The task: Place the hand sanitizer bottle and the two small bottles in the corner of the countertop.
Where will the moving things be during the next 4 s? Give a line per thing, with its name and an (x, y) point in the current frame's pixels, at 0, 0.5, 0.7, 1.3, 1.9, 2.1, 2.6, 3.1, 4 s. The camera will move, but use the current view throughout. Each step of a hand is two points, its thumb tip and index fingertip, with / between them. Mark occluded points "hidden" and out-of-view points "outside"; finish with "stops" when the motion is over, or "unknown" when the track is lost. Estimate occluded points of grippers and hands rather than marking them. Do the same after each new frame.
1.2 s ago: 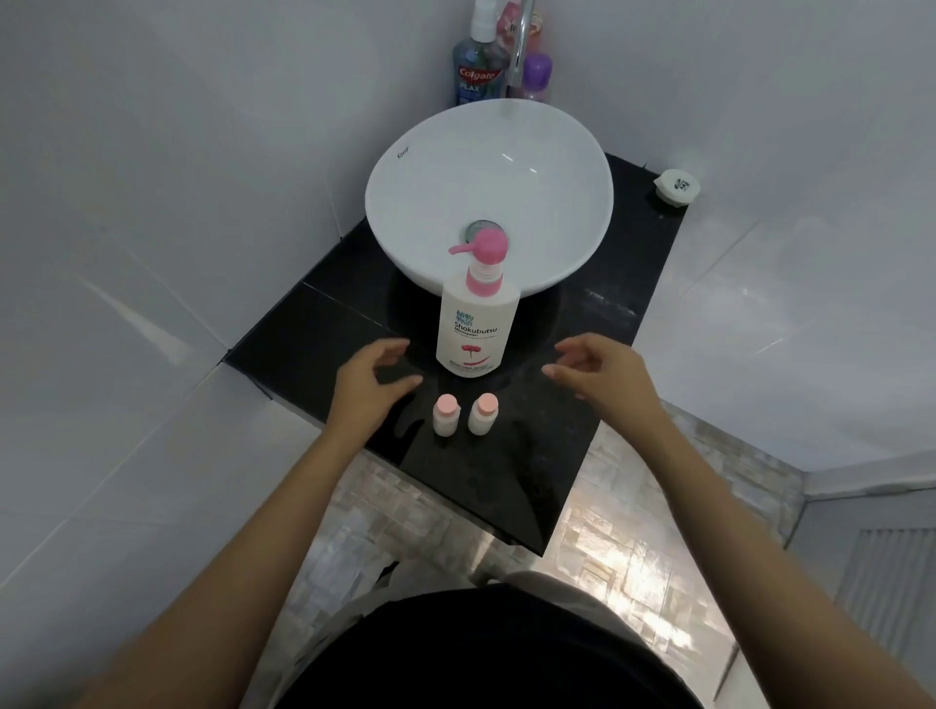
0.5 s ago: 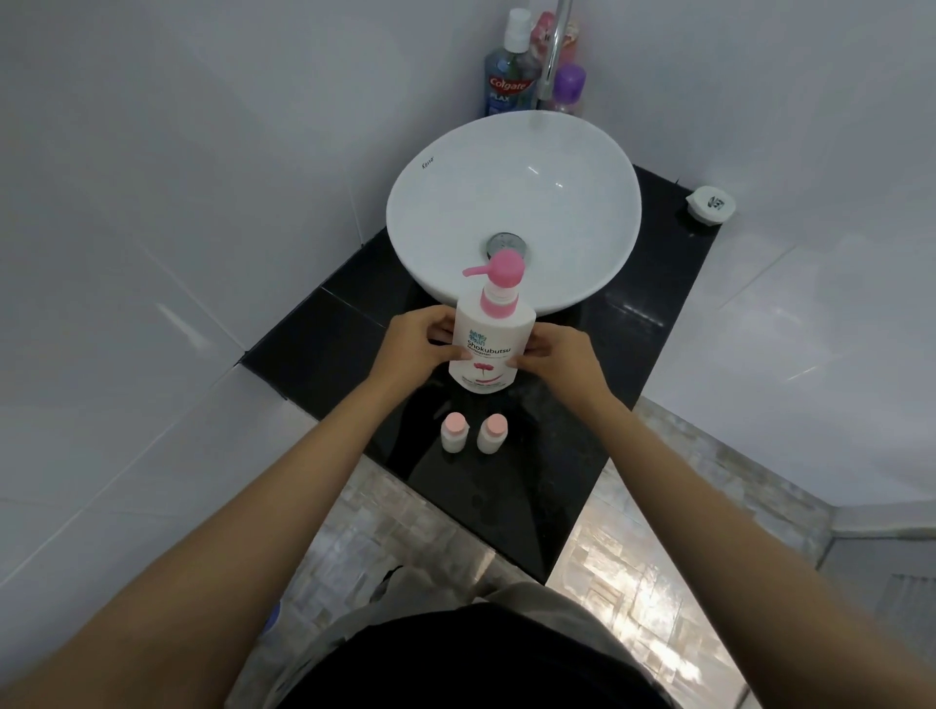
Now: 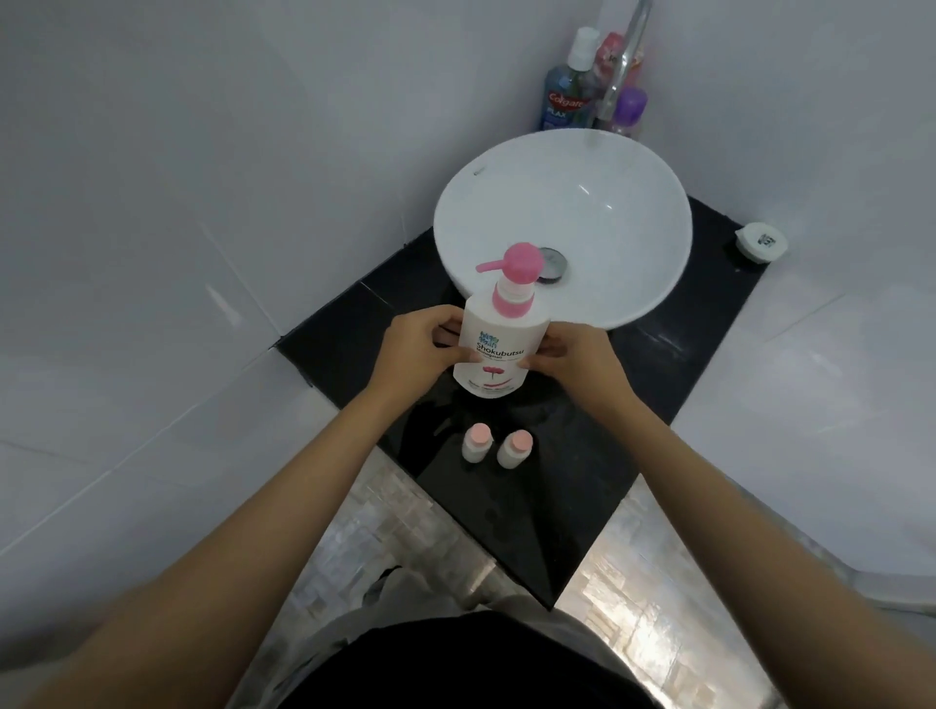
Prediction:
white pump bottle with pink top: (500, 339) (337, 272) (319, 275) (313, 274) stops
small white bottle with pink cap: (477, 443) (477, 443) (477, 443) (477, 443) (477, 443) (477, 443) (478, 441) (481, 443) (359, 340)
small white bottle with pink cap: (515, 449) (515, 449) (515, 449) (515, 449) (515, 449) (515, 449) (515, 448) (514, 446) (407, 328)
left hand: (479, 356)/(479, 322) (332, 297)/(308, 277) (317, 298)/(294, 286) (316, 295)/(287, 284) (458, 381)/(453, 355) (480, 459)/(487, 399) (477, 459)/(487, 431) (485, 461)/(490, 428) (373, 349)/(353, 328)
right hand: (523, 362)/(517, 336) (368, 281)/(356, 264) (352, 283)/(336, 263) (348, 280)/(331, 256) (508, 308)/(502, 290) (548, 423)/(536, 382) (509, 461)/(522, 436) (507, 457)/(519, 439) (403, 340)/(410, 323)

